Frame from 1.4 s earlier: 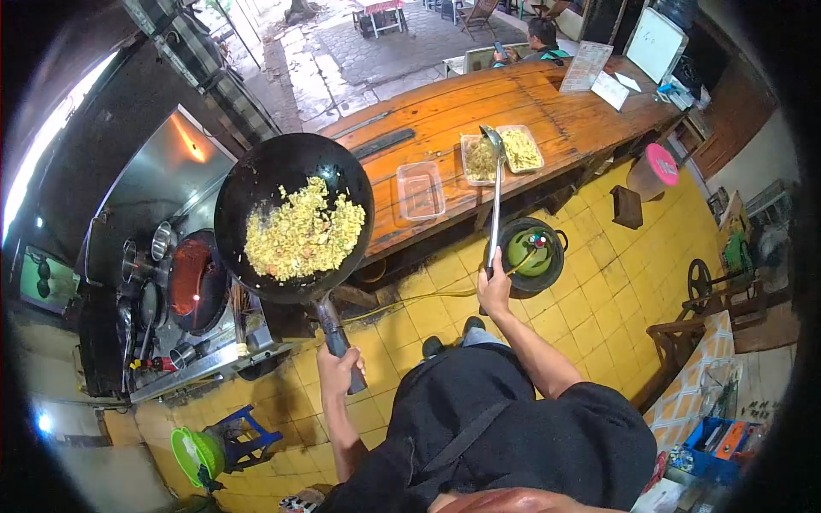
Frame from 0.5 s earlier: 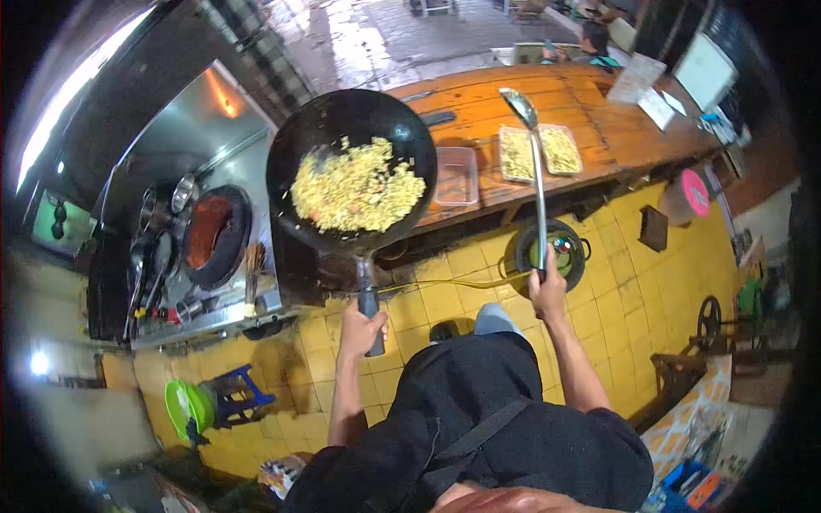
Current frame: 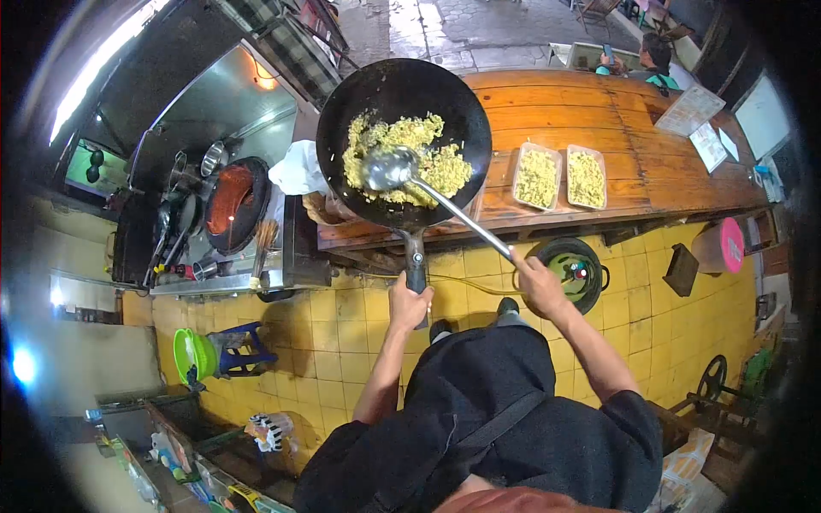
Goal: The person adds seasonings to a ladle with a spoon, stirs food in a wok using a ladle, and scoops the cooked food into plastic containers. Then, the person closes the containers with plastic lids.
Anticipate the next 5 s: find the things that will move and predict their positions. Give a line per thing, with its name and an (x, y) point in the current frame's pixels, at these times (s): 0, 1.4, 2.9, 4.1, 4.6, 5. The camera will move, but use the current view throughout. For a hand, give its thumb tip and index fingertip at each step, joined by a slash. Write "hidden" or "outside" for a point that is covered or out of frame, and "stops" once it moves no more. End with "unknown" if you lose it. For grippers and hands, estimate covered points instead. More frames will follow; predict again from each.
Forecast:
black wok: (404, 145) (403, 137) (399, 130) (391, 126) (373, 123) (364, 126)
long metal ladle: (449, 208) (512, 186) (506, 193) (518, 204) (533, 200) (516, 204)
left hand: (430, 288)/(421, 284) (443, 272)/(434, 269) (438, 266)/(422, 257) (429, 269)/(413, 264) (416, 260)/(407, 260) (410, 257)/(402, 258)
right hand: (523, 275)/(513, 248) (569, 260)/(562, 228) (568, 260)/(560, 234) (581, 264)/(572, 240) (584, 283)/(585, 254) (567, 274)/(563, 249)

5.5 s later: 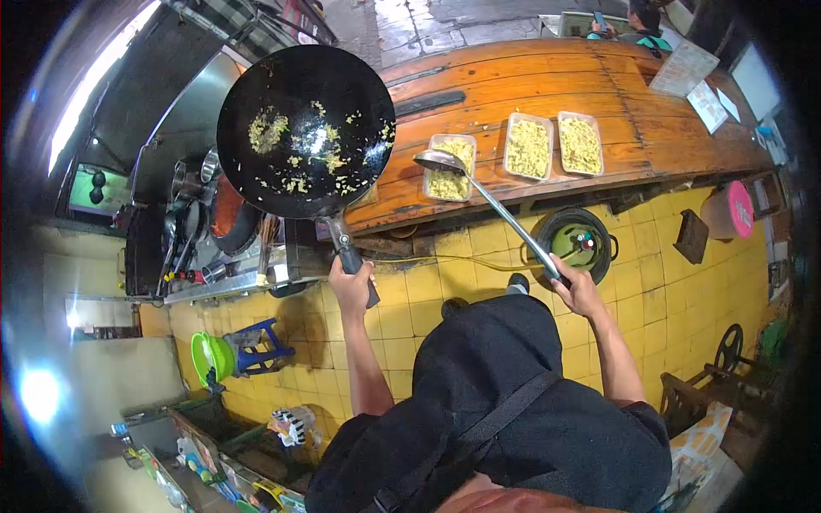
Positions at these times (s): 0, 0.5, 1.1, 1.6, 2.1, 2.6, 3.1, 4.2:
black wok: (307, 132) (405, 85) (484, 67) (485, 65) (474, 61) (482, 62) (485, 65) (472, 69)
long metal ladle: (495, 205) (533, 130) (567, 137) (561, 170) (568, 190) (572, 196) (577, 189) (570, 187)
left hand: (369, 262)/(360, 261) (439, 243)/(430, 238) (487, 215)/(480, 209) (487, 214)/(478, 212) (478, 211)/(470, 210) (488, 214)/(480, 212) (487, 218)/(475, 214) (479, 220)/(468, 209)
right hand: (556, 284)/(553, 256) (567, 238)/(577, 204) (593, 236)/(600, 204) (600, 255)/(604, 226) (605, 268)/(607, 243) (610, 273)/(609, 248) (608, 278)/(611, 251) (613, 265)/(612, 238)

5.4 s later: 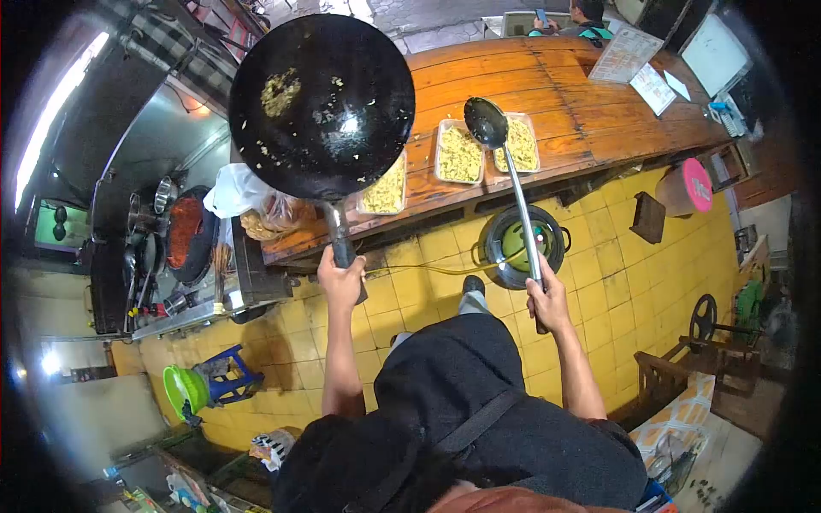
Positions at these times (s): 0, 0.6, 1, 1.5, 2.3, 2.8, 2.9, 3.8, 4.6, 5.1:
black wok: (322, 108) (178, 256) (159, 282) (169, 262) (189, 226) stops
long metal ladle: (517, 192) (483, 212) (364, 159) (162, 238) (136, 268) (135, 282) (139, 281) hidden hidden hidden
left hand: (362, 257)/(351, 252) (238, 362)/(232, 362) (191, 347)/(189, 349) (171, 325)/(172, 325) (178, 303)/(186, 301) (184, 339)/(189, 337) (187, 337)/(191, 336) (317, 357)/(319, 355) (525, 500)/(536, 491) outside
right hand: (531, 283)/(538, 252) (464, 306)/(477, 283) (286, 260)/(299, 238) (164, 292)/(163, 271) (151, 285)/(148, 272) (143, 292)/(147, 288) (143, 295)/(147, 290) (411, 478)/(410, 472) outside outside

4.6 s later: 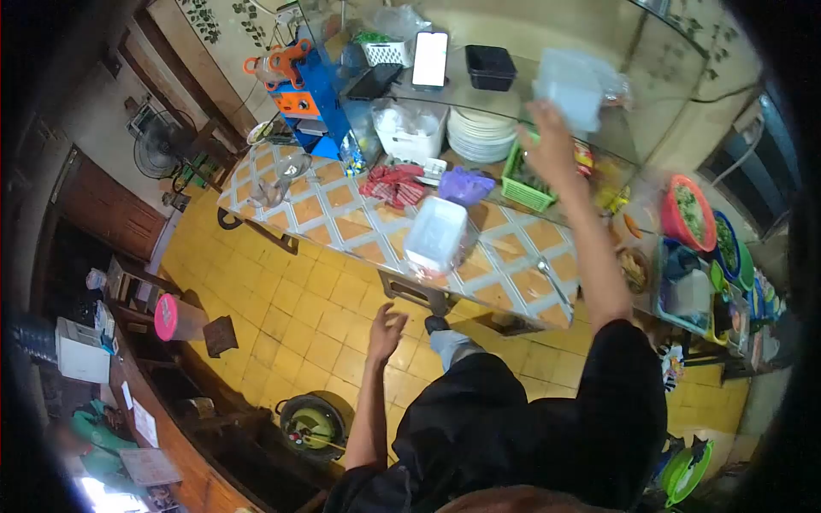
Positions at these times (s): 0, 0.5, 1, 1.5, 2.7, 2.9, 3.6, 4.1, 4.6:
clear plastic lid: hidden hidden hidden hidden (454, 127) (417, 141) (268, 461) outside outside
clear plastic lid: hidden hidden hidden hidden (444, 147) (393, 196) (370, 511) outside outside
left hand: (404, 317)/(393, 307) (418, 218)/(401, 203) (441, 75)/(416, 52) (431, 90)/(402, 67) (438, 144)/(435, 126) (377, 184)/(376, 175) outside outside outside
right hand: (522, 128)/(530, 107) (552, 75)/(575, 63) (558, 72)/(570, 62) (570, 75)/(577, 61) (476, 146)/(470, 123) (436, 156)/(423, 141) (287, 471)/(275, 460) outside outside

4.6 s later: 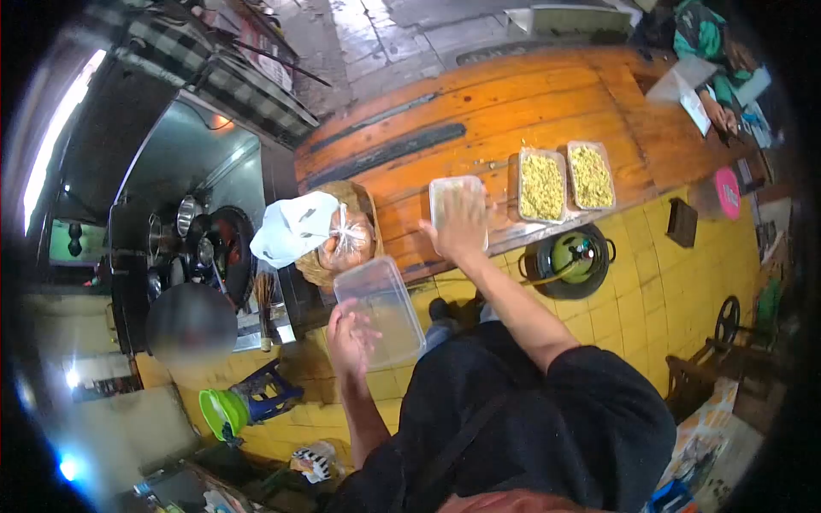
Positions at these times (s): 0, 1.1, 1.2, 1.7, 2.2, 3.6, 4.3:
clear plastic lid: (380, 312) (544, 177) (545, 176) (544, 190) stops
clear plastic lid: hidden hidden hidden hidden outside outside (626, 240)
left hand: (349, 308)/(354, 295) (449, 282)/(437, 267) (438, 300)/(427, 286) (482, 349)/(481, 334) (604, 412)/(606, 400) (591, 427)/(591, 408) (421, 368)/(414, 354)
right hand: (430, 225)/(454, 192) (517, 202)/(545, 174) (514, 197)/(543, 171) (556, 313)/(580, 297) outside unknown

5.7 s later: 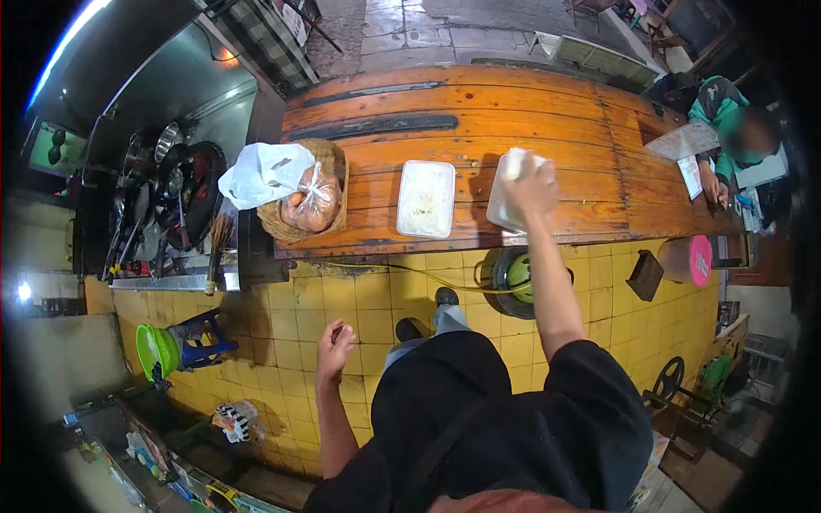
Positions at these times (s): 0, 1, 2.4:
clear plastic container: (508, 209) (461, 202) (353, 245)
clear plastic container: (523, 183) (466, 185) (356, 235)
clear plastic lid: (523, 177) (472, 179) (359, 225)
left hand: (347, 324)/(341, 318) (447, 200)/(436, 189) (199, 317)/(206, 314)
right hand: (500, 174)/(531, 147) (464, 195)/(484, 170) (249, 308)/(245, 293)

